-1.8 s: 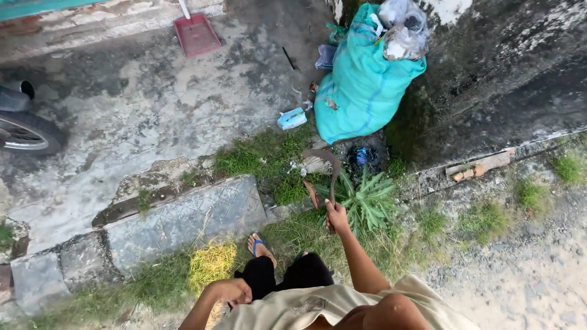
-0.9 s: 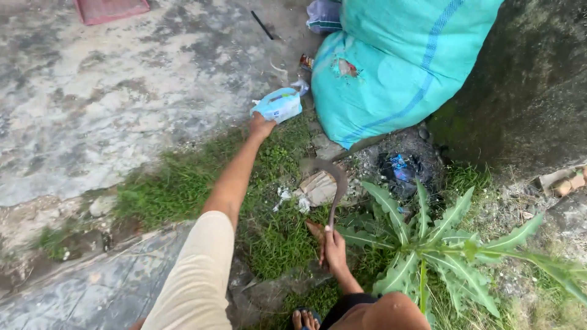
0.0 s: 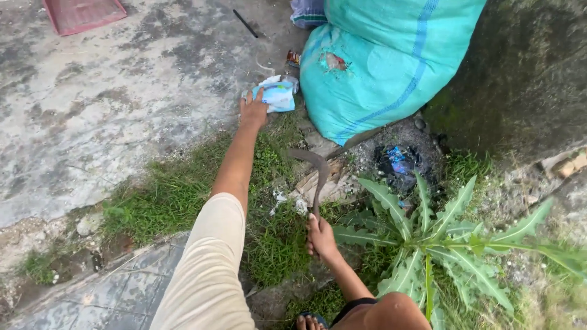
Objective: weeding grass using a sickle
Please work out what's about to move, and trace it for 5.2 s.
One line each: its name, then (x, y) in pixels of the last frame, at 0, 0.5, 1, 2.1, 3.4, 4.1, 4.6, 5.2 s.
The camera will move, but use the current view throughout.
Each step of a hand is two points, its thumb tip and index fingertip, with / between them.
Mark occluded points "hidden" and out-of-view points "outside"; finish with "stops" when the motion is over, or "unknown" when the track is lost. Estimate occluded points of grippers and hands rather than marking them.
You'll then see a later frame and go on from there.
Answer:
curved metal sickle: (322, 178) (326, 130) (311, 160) (341, 162) (305, 174) (308, 171) (275, 185) (337, 161)
light blue plastic wipes packet: (274, 96) (258, 67) (271, 85) stops
left hand: (263, 113)/(267, 106) (271, 89)/(274, 72) (221, 169)/(222, 159) (219, 213)/(221, 203) (324, 320)/(331, 324) outside (254, 285)/(260, 280) (238, 272)/(245, 269)
right hand: (313, 216)/(311, 227) (317, 162)/(321, 166) (311, 185)/(307, 198) (321, 187)/(315, 198) (294, 202)/(292, 214) (301, 199)/(296, 212) (287, 221)/(290, 224) (315, 187)/(310, 201)

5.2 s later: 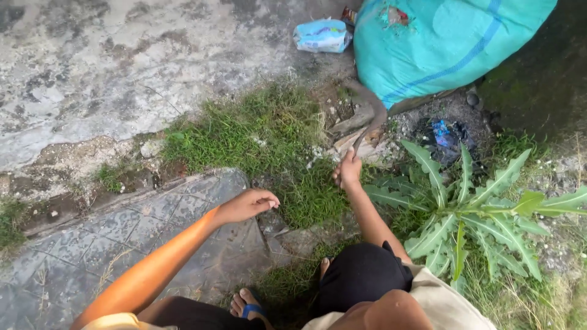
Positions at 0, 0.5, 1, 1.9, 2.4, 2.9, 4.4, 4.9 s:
curved metal sickle: (377, 119) (358, 114) (353, 128) (385, 114) (387, 109) (384, 114) (345, 126) (324, 130)
left hand: (272, 203)/(278, 202) (267, 188)/(274, 186) (271, 183)/(278, 180) (277, 182)/(284, 180) (279, 180)/(285, 179) (277, 182)/(284, 182) (268, 178)/(275, 176) (263, 178)/(269, 174)
right hand: (351, 142)/(344, 156) (335, 142)/(330, 154) (345, 150)/(342, 157) (363, 147)/(361, 153) (363, 146)/(365, 151) (352, 146)/(349, 158) (328, 152)/(327, 159) (317, 162)/(315, 170)

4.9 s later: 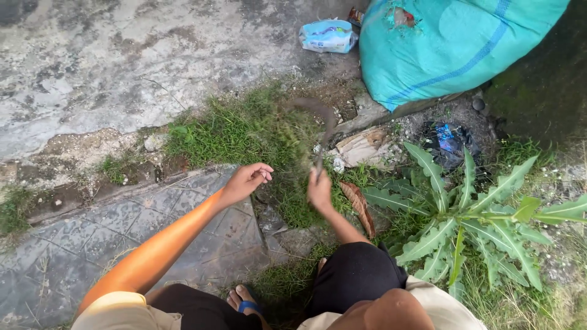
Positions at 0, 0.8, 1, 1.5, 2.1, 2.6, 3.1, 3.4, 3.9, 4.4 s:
curved metal sickle: (328, 130) (337, 126) (360, 117) (343, 122) (336, 132) (292, 146) (290, 138) (301, 137) (298, 111) (316, 97)
bunch of grass: hidden (288, 124) (288, 124) (288, 124) (288, 124) (263, 125) (241, 129) (240, 135) (236, 129) (238, 129)
left hand: (265, 175)/(272, 172) (258, 170)/(267, 165) (263, 168)/(271, 164) (264, 163)/(272, 158) (296, 146)/(278, 116) (270, 148)/(265, 122) (231, 138)/(232, 127) (225, 136)/(225, 124) (222, 132)/(215, 114) (233, 129)/(226, 122)
right hand: (319, 162)/(317, 170) (324, 160)/(324, 169) (330, 149)/(327, 160) (316, 157)/(313, 166) (303, 167)/(301, 174) (286, 183)/(286, 190) (282, 170)/(281, 180) (277, 178)/(276, 190) (293, 139)/(291, 155) (302, 134)/(303, 150)

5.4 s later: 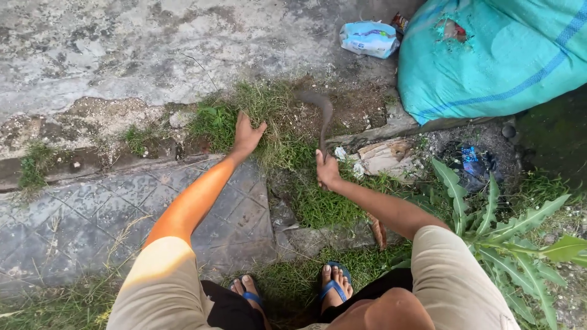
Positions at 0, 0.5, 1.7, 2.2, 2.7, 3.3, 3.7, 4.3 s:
curved metal sickle: (327, 117) (314, 125) (330, 119) (339, 119) (326, 130) (256, 198) (221, 151) (323, 101)
bunch of grass: (272, 124) (275, 123) (269, 128) (270, 123) (271, 125) (242, 164) (130, 200) (208, 198)
left hand: (266, 123)/(248, 117) (273, 122)/(250, 99) (260, 137)/(253, 114) (264, 129)/(249, 108) (261, 125)/(245, 108) (237, 169)/(231, 144) (126, 185)/(104, 163) (213, 190)/(213, 165)
right hand: (316, 151)/(316, 164) (302, 158)/(303, 171) (320, 145)/(318, 159) (316, 152)/(312, 168) (299, 173)/(298, 185) (259, 222)/(266, 234) (237, 202)/(245, 213) (315, 139)/(315, 154)

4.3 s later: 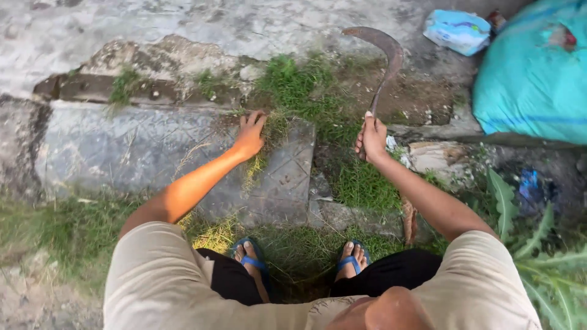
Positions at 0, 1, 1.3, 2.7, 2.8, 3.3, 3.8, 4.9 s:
curved metal sickle: (389, 73) (368, 90) (394, 84) (369, 98) (351, 96) (341, 102) (320, 105) (360, 75)
bunch of grass: (261, 139) (241, 126) stops
left hand: (261, 138)/(267, 116) (315, 85)/(308, 62) (319, 87)/(311, 62) (315, 94)/(310, 68) (314, 91)/(308, 65) (301, 93)/(303, 84) (293, 82)/(286, 66) (293, 99)/(292, 95)
right hand: (370, 110)/(366, 125) (346, 120)/(341, 133) (354, 112)/(347, 123) (340, 125)/(336, 135) (328, 133)/(324, 143) (320, 137)/(317, 145) (308, 137)/(307, 143) (339, 115)/(337, 126)

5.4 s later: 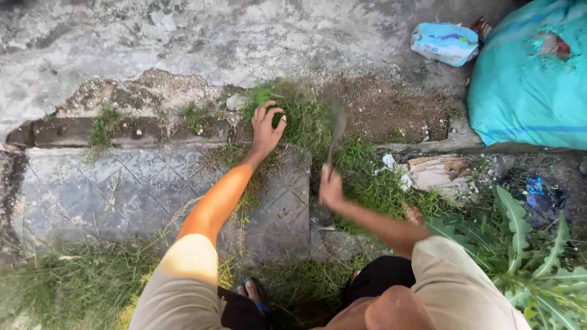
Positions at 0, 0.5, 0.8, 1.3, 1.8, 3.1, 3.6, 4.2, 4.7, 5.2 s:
curved metal sickle: (338, 126) (349, 151) (379, 137) (354, 149) (369, 163) (325, 136) (336, 115) (319, 156) (315, 160) (328, 148)
left hand: (283, 120)/(280, 111) (315, 125)/(294, 104) (317, 125)/(288, 99) (314, 129)/(287, 99) (318, 134)/(292, 100) (268, 118)/(243, 94) (273, 122)/(251, 95) (265, 127)/(257, 108) (273, 120)/(264, 105) (286, 120)/(271, 99)
right hand: (320, 180)/(320, 186) (327, 181)/(324, 191) (330, 175)/(327, 179) (343, 184)/(343, 199) (360, 198)/(359, 208) (326, 173)/(326, 181) (331, 151)/(331, 161) (320, 192)/(320, 199) (325, 192)/(327, 200) (329, 185)/(332, 195)

